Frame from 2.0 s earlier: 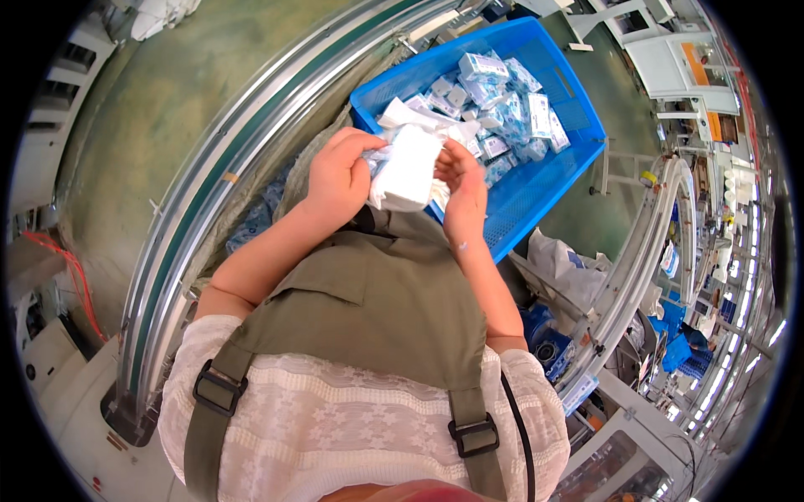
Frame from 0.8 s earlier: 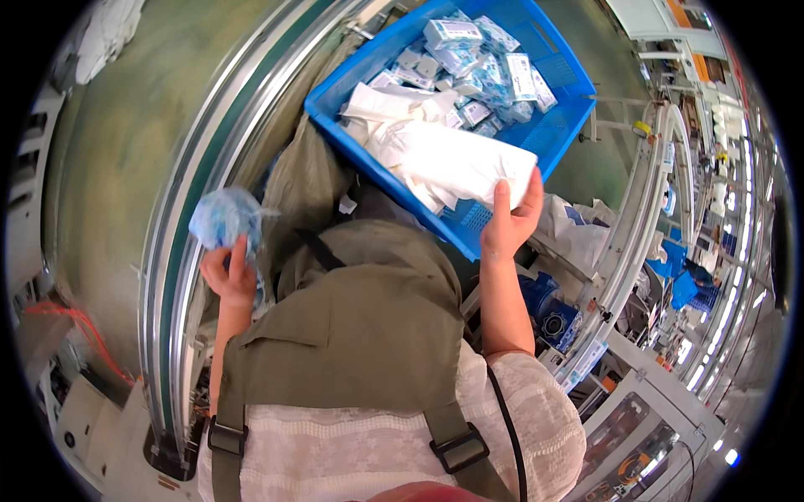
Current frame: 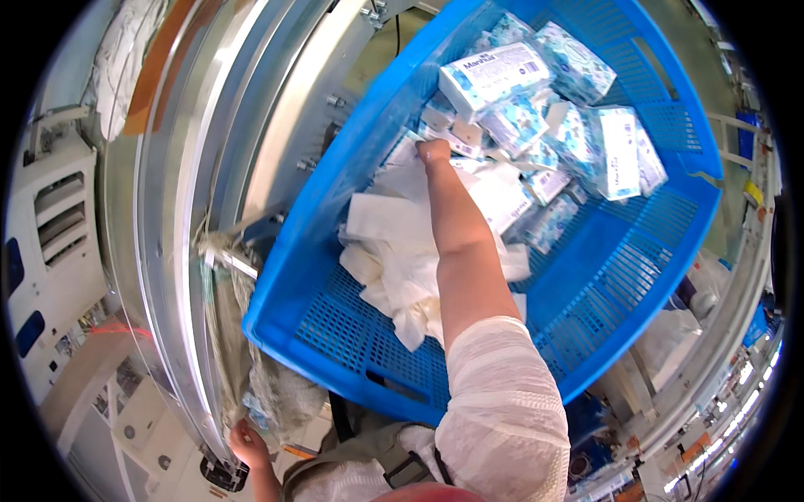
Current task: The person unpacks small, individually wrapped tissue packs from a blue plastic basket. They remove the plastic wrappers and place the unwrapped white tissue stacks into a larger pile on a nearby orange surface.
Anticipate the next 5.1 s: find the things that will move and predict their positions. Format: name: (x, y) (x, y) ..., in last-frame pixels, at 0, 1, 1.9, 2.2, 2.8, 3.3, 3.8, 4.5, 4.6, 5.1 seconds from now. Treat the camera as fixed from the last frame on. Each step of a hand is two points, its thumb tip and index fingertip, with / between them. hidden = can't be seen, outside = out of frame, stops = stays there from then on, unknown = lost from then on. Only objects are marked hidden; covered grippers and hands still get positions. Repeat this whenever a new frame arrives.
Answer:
blue floral tissue pack wrapper: (407, 152) outside outside outside outside outside outside (248, 455) (257, 410) hidden
white tissue stack: hidden hidden hidden hidden outside (352, 476) (338, 497) (321, 477) (323, 480) (297, 466)
left hand: (245, 428)/(243, 421) (376, 486)/(328, 442) outside outside (318, 492)/outside (317, 463)/(319, 462) (303, 493)/(294, 491) (243, 441)/(228, 443) (262, 412)/(257, 400) (246, 433)/(257, 409)
right hand: (412, 142)/(430, 143) (394, 487)/(428, 430) outside/(404, 489) outside/(507, 477) outside/(376, 486) (369, 498)/(373, 458) (327, 499)/(349, 493) outside/(360, 482) outside/(350, 484) outside/(320, 474)

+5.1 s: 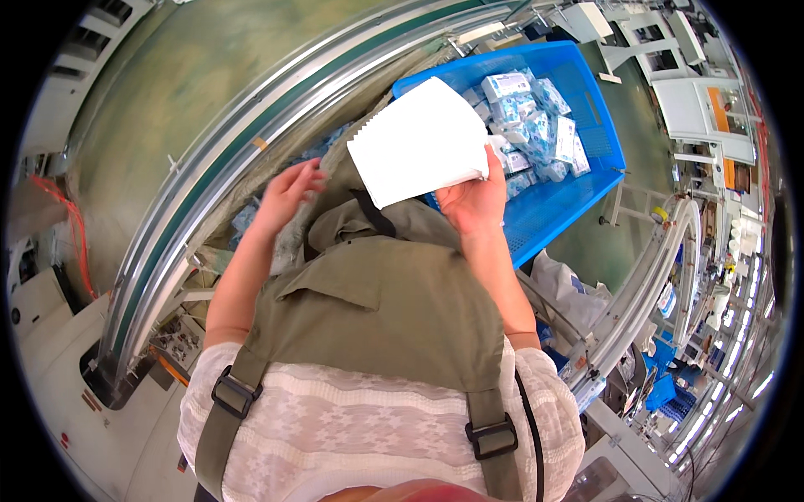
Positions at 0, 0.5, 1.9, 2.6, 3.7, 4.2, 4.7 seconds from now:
white tissue stack: (421, 144) (448, 162) (459, 143) (461, 150) (445, 173) (474, 152) (462, 164)
crumpled white tissue sheets: hidden hidden hidden (412, 120) (392, 84) (406, 141) (426, 146)
left hand: (306, 166)/(319, 163) (395, 180)/(405, 146) (452, 147)/(458, 108) (374, 93)/(400, 85) (397, 47)/(400, 26) (424, 132)/(423, 96) (452, 118)/(453, 109)
right hand: (489, 148)/(459, 134) (520, 166)/(514, 149) (465, 151)/(470, 134) (480, 158)/(451, 136) (455, 186)/(460, 151) (469, 179)/(504, 138) (474, 166)/(456, 143)

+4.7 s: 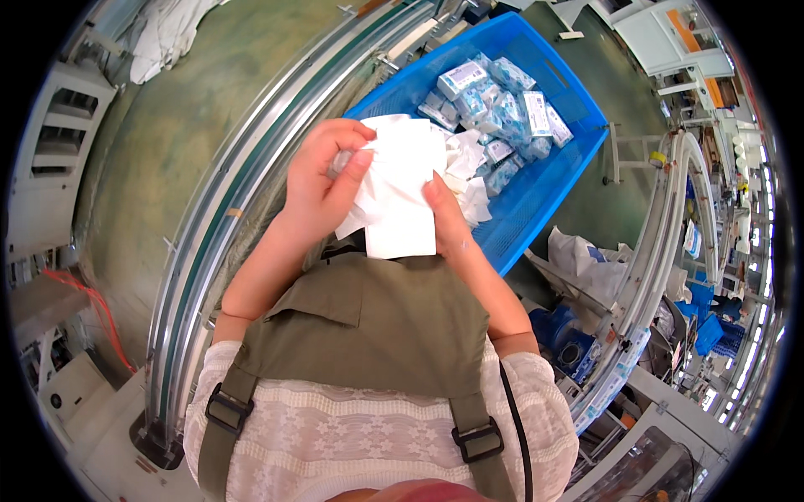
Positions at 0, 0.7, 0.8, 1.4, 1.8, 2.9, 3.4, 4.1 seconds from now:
white tissue stack: (402, 188) (416, 177) (421, 172) (436, 143) (415, 175) (400, 173) (430, 141) (441, 149)
crumpled white tissue sheets: (350, 188) (266, 223) (264, 221) (335, 225) (335, 241) (303, 109) (316, 140) (273, 165)
left hand: (368, 153)/(365, 144) (230, 120)/(257, 92) (229, 118)/(262, 97) (323, 154)/(342, 162) (328, 159)/(391, 175) (350, 51)/(345, 33) (394, 161)/(397, 151) (238, 131)/(266, 103)
right hand: (418, 184)/(404, 163) (424, 177)/(422, 156) (434, 174)/(422, 156) (434, 190)/(454, 141) (437, 192)/(418, 200) (424, 177)/(398, 158) (423, 173)/(439, 134) (482, 150)/(449, 128)

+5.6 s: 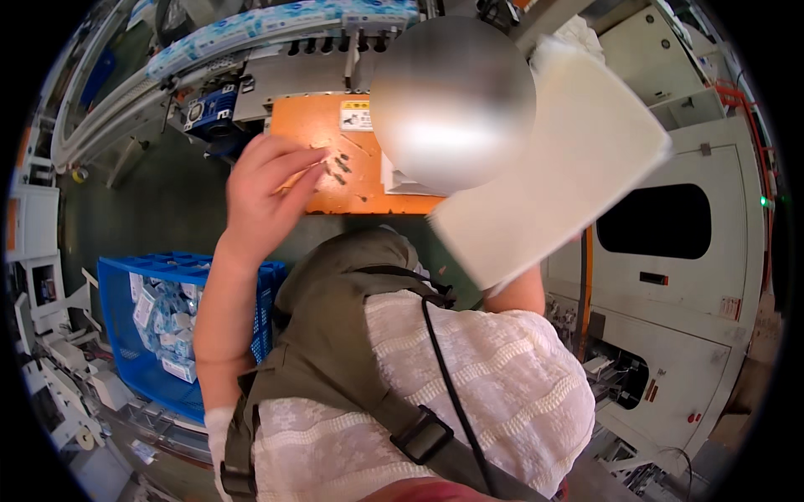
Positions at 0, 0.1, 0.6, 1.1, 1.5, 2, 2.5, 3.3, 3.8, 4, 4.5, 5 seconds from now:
white tissue stack: (559, 176) (605, 193) (576, 228) (567, 199) (565, 201) (562, 204) (559, 191) (492, 144) (428, 175) (466, 94) (433, 120) (418, 148)
thin bunch of white tissue sheets: hidden (462, 135) (486, 133) (484, 132) (482, 132) (486, 135) (450, 64) (465, 12) (475, 101) (482, 111) (470, 90) (420, 148)
left hand: (314, 171)/(317, 154) (412, 166)/(413, 140) (442, 137)/(449, 130) (436, 167)/(448, 152) (436, 164)/(446, 150) (445, 146)/(464, 135) (424, 42)/(420, 40) outside (442, 43)/(461, 28) (436, 141)/(468, 115) (386, 87)/(438, 59) (380, 168)/(417, 160)
right hand: (557, 240)/(525, 149) (606, 252)/(605, 176) (584, 271)/(584, 221) (581, 239)/(576, 190) (580, 240)/(573, 191) (578, 244)/(567, 194) (578, 235)/(559, 171) (512, 149)/(489, 120) (477, 114)/(445, 91) (470, 116)/(453, 93) (449, 130)/(440, 113) (437, 149)/(413, 123)

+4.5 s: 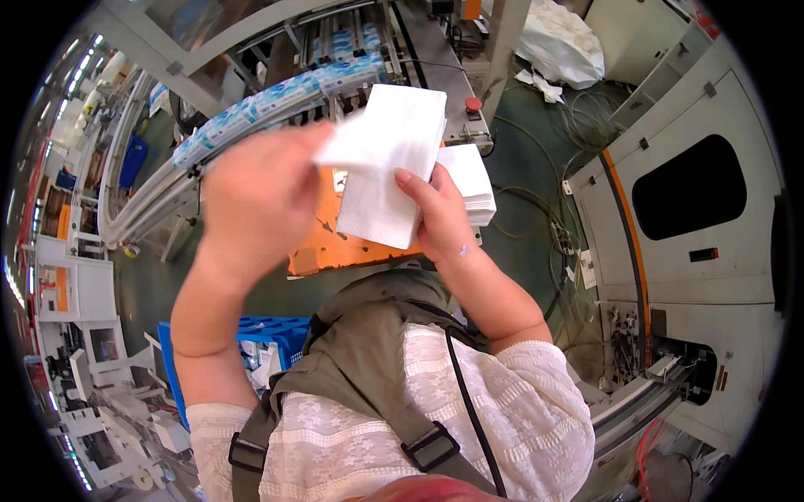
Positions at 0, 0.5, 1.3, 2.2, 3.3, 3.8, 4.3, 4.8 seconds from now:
white tissue stack: (392, 166) (372, 197) (347, 211) (290, 277) (244, 421) outside (312, 491) hidden
thin bunch of white tissue sheets: (362, 142) (368, 198) hidden hidden hidden hidden hidden hidden
left hand: (306, 163)/(328, 128) (336, 224)/(361, 210) (269, 218)/(274, 165) (260, 233)/(250, 200) (261, 444)/(259, 435) outside (318, 498)/(324, 494) (315, 486)/(309, 496)
right hand: (402, 171)/(403, 156) (390, 193)/(376, 174) (371, 216)/(353, 190) (303, 256)/(298, 247) (243, 415)/(242, 405) (240, 414)/(246, 410) (258, 405)/(261, 398) (256, 394)/(249, 388)

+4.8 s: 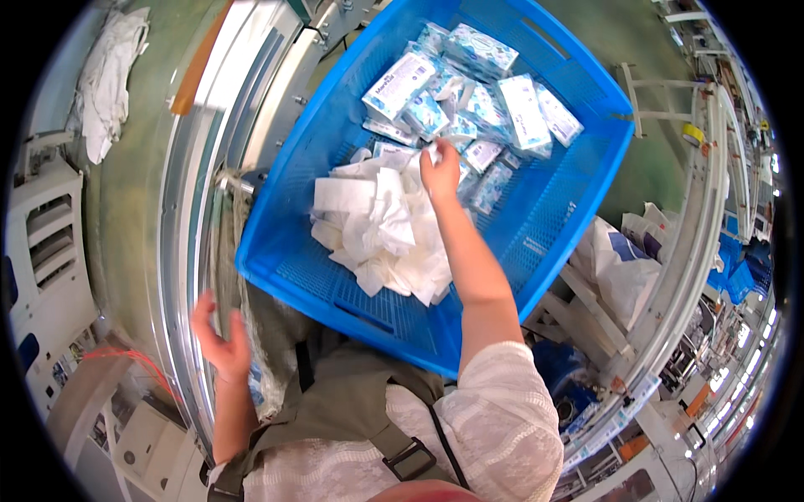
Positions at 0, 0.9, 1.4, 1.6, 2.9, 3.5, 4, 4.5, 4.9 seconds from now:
blue floral tissue pack wrapper: (400, 85) (366, 296) (329, 338) (324, 340) (290, 349) (267, 353) (208, 360) hidden hidden
white tissue stack: hidden hidden hidden hidden (299, 359) (282, 366) (339, 288) (411, 214) hidden
left hand: (228, 313)/(206, 297) (342, 365)/(355, 369) (264, 414)/(250, 422) (256, 424)/(246, 434) (235, 396)/(231, 392) (213, 382)/(211, 372) (202, 375)/(194, 371) (263, 385)/(265, 376) (236, 391)/(229, 382)
right hand: (421, 152)/(438, 142) (430, 294)/(372, 270) (311, 409)/(318, 362) (301, 416)/(304, 378) (274, 408)/(273, 360) (272, 424)/(267, 391) (372, 335)/(383, 308) (392, 272)/(412, 276) (358, 118)/(405, 108)

